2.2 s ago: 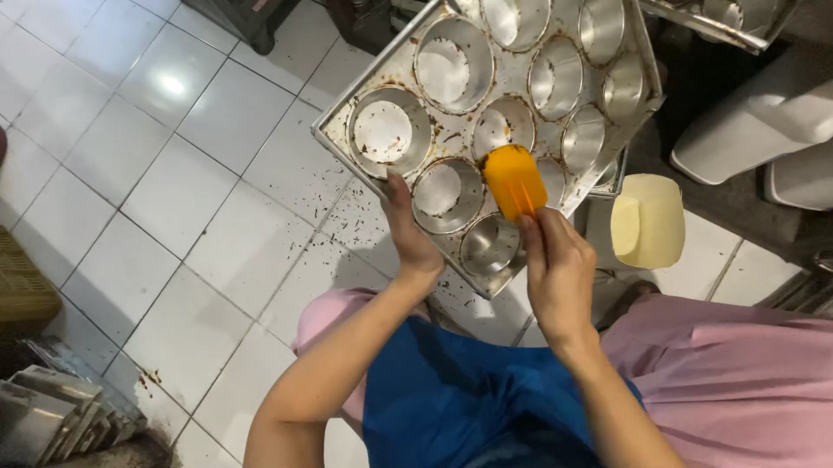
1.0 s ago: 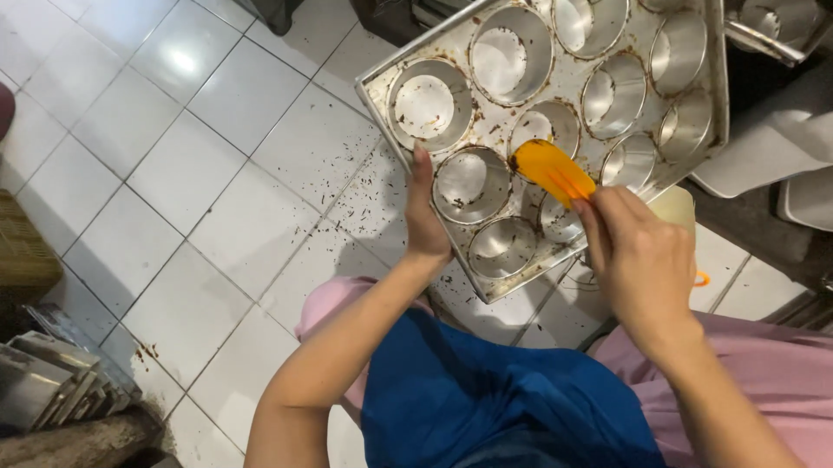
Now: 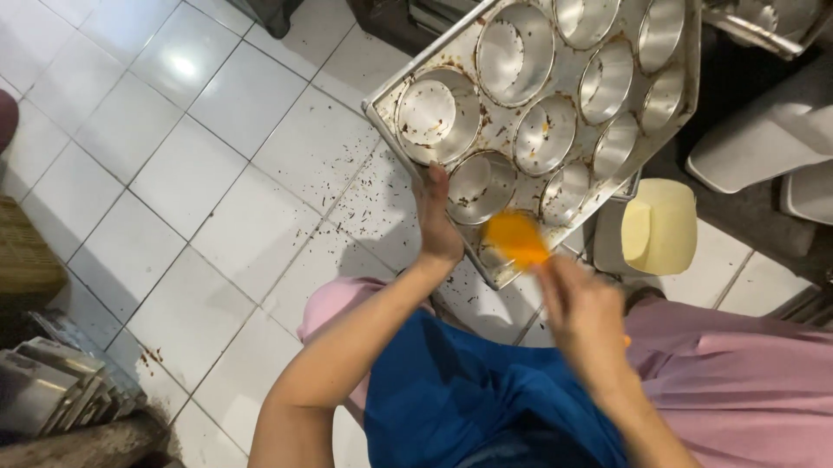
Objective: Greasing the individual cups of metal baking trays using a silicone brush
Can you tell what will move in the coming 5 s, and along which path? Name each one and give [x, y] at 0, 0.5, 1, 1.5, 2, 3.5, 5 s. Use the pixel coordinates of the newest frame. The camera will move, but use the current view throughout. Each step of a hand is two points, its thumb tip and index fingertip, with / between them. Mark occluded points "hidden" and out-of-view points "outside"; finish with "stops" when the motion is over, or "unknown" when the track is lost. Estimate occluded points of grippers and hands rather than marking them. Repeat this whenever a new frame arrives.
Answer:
twelve-cup metal baking tray: [547, 104] [593, 135] [606, 188] [589, 176] [588, 177] [594, 178] [596, 145]
orange silicone spatula: [534, 256] [590, 187] [552, 166] [660, 113] [601, 169] [545, 138] [549, 200]
left hand: [435, 174]/[420, 140] [430, 175]/[439, 142] [451, 170]/[463, 143] [439, 159]/[464, 127] [450, 161]/[462, 130] [444, 142]/[471, 116] [427, 170]/[453, 124]
right hand: [532, 273]/[540, 279] [586, 195]/[599, 215] [561, 170]/[576, 164] [654, 126]/[684, 139] [604, 180]/[611, 187] [549, 152]/[564, 158] [543, 229]/[546, 219]

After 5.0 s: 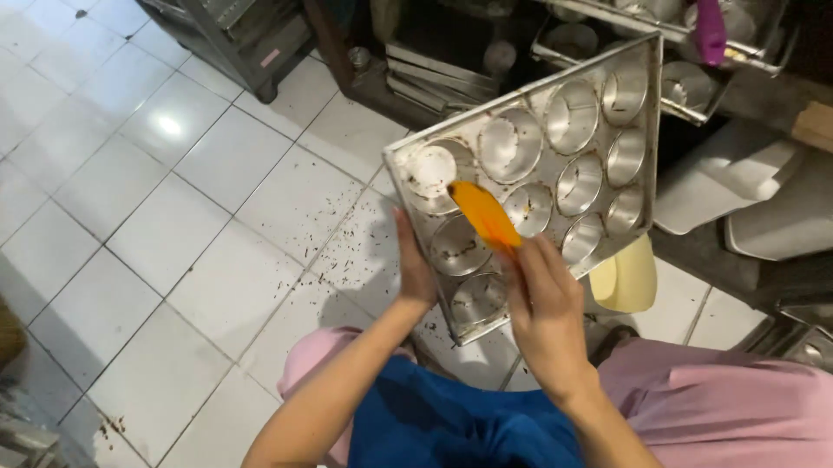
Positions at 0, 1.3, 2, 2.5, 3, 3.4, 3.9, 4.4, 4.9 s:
twelve-cup metal baking tray: [544, 192] [534, 188] [491, 204] [495, 213] [504, 229] [486, 223] [436, 251] [464, 224] [500, 227]
orange silicone spatula: [505, 239] [515, 220] [561, 214] [536, 227] [509, 230] [525, 198] [542, 182] [566, 159] [581, 197]
left hand: [399, 217]/[422, 177] [400, 194]/[443, 172] [381, 195]/[423, 187] [391, 193]/[423, 186] [401, 198]/[437, 202] [399, 201]/[423, 191] [408, 224]/[416, 195] [376, 224]/[387, 201] [375, 230]/[409, 209]
right hand: [502, 264]/[504, 256] [514, 229]/[530, 246] [545, 229]/[546, 233] [549, 245]/[548, 237] [518, 247]/[518, 236] [528, 221]/[537, 210] unknown

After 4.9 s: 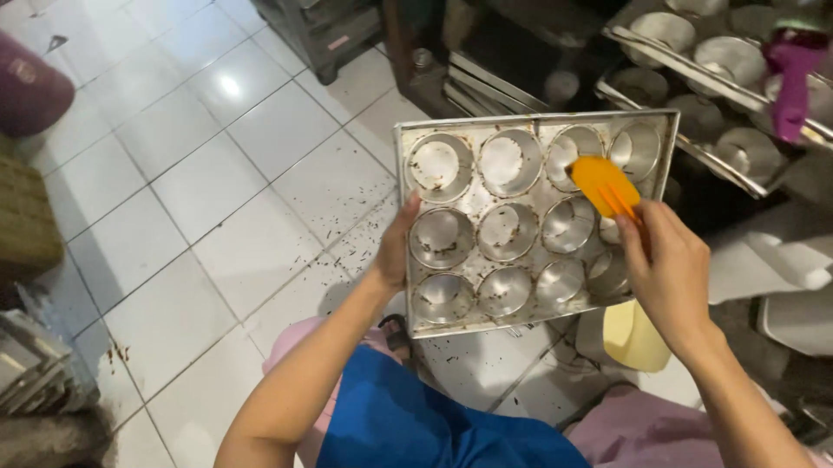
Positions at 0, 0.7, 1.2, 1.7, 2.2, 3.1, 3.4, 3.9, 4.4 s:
twelve-cup metal baking tray: [536, 224] [542, 248] [537, 244] [538, 245] [523, 220] [547, 235] [524, 219] [367, 119] [398, 179]
orange silicone spatula: [626, 209] [599, 205] [596, 205] [576, 217] [576, 242] [521, 265] [590, 252] [625, 305] [591, 345]
left hand: [415, 200]/[451, 190] [437, 223]/[442, 206] [459, 236]/[457, 223] [468, 242]/[454, 193] [429, 208]/[436, 205] [450, 213]/[460, 188] [408, 201]/[406, 182] [356, 119]/[328, 87] [414, 210]/[419, 181]
right hand: [625, 225]/[632, 218] [601, 217]/[604, 212] [598, 220]/[603, 217] [580, 233]/[590, 241] [580, 256]/[589, 256] [547, 287]/[541, 257] [607, 277]/[604, 268] [643, 320]/[639, 308] [608, 362]/[600, 343]

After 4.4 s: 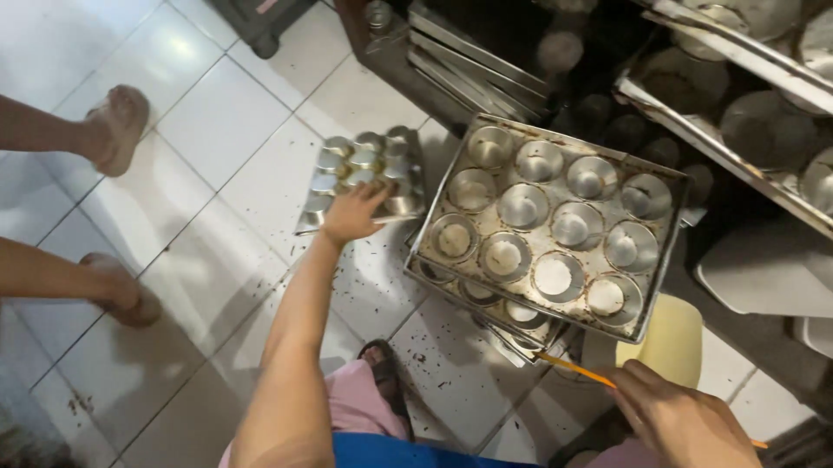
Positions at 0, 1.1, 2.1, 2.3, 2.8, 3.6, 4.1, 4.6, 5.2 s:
twelve-cup metal baking tray: [364, 179] [398, 134] [574, 233] [580, 228] [545, 210] [590, 256] [575, 240] [598, 306] [586, 268]
orange silicone spatula: [604, 381] [693, 331] [615, 328] [599, 330] [571, 306] [618, 349] [629, 362] [519, 381] [535, 362]
left hand: [388, 215]/[390, 179] [222, 147]/[257, 105] [379, 269]/[437, 222] [385, 284]/[428, 227] [396, 301]/[399, 256] [421, 300]/[423, 254] [390, 291]/[413, 214] [455, 365]/[457, 229] [400, 313]/[418, 223]
right hand: [625, 404]/[615, 379] [706, 357]/[706, 335] [624, 353]/[623, 328] [610, 353]/[618, 327] [583, 325]/[597, 331] [686, 369]/[677, 352] [633, 394]/[635, 382] [572, 403]/[559, 365] [563, 399]/[560, 380]

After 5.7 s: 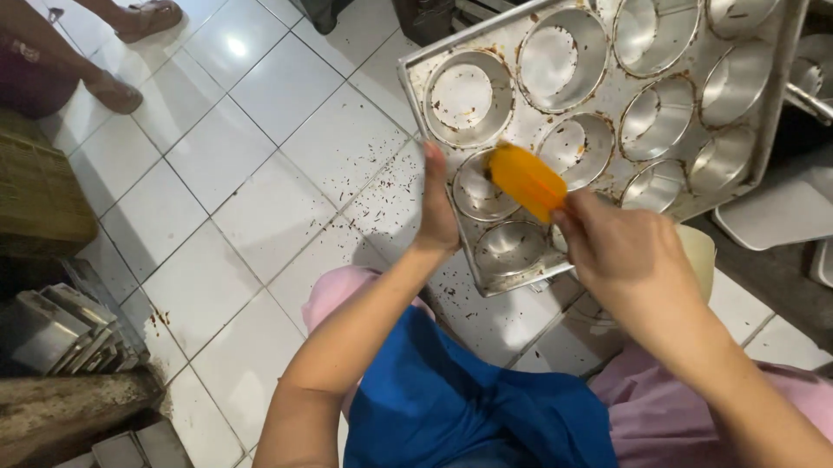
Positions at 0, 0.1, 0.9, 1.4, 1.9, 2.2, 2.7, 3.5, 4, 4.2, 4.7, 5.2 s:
twelve-cup metal baking tray: [601, 130] [599, 132] [627, 184] [593, 157] [541, 154] [549, 165] [544, 143] [516, 129] [519, 135] [520, 143] [508, 168] [508, 164]
orange silicone spatula: [554, 207] [535, 209] [557, 179] [615, 191] [530, 255] [496, 252] [499, 264] [702, 184] [746, 147] [727, 145] [680, 191] [791, 136]
left hand: [431, 158]/[429, 132] [435, 158]/[477, 143] [474, 184]/[495, 127] [439, 137]/[465, 114] [439, 128]/[441, 95] [497, 162]/[502, 114] [448, 152]/[455, 111] [355, 128]/[386, 98] [364, 133]/[391, 111] [366, 146]/[392, 121] [372, 185]/[384, 147] [367, 178]/[385, 151]
right hand: [561, 222]/[570, 221] [544, 230]/[556, 222] [589, 197]/[587, 178] [631, 209]/[636, 198] [564, 264]/[545, 237] [526, 254]/[517, 231] [503, 273]/[503, 275] [709, 201]/[720, 186] [774, 161]/[777, 145] [766, 159]/[743, 136] [696, 204]/[685, 202] [816, 151]/[812, 130]

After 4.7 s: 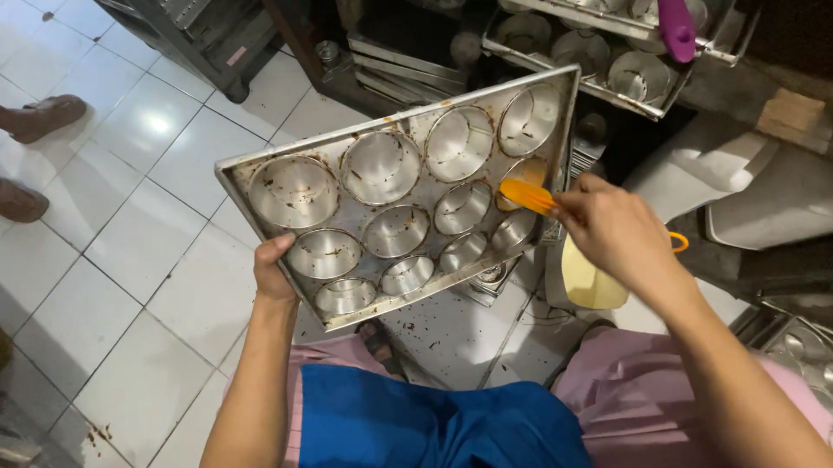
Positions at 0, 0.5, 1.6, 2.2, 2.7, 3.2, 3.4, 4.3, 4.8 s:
twelve-cup metal baking tray: [414, 205] [411, 202] [368, 167] [355, 159] [374, 161] [378, 166] [396, 169] [419, 159] [409, 155]
orange silicone spatula: [549, 204] [606, 150] [593, 178] [513, 192] [539, 200] [528, 205] [471, 243] [466, 235] [452, 255]
left hand: [285, 246]/[294, 207] [276, 241]/[293, 211] [227, 207]/[254, 180] [220, 210]/[243, 173] [232, 208]/[260, 177] [238, 196]/[270, 172] [265, 189]/[297, 170] [278, 189]/[310, 173] [267, 201]/[297, 177]
right hand: [562, 213]/[556, 212] [625, 159]/[617, 144] [597, 191]/[597, 185] [541, 209]/[528, 189] [546, 210]/[542, 208] [538, 212]/[539, 203] [484, 249]/[487, 241] [480, 246]/[482, 240] [456, 263]/[458, 261]

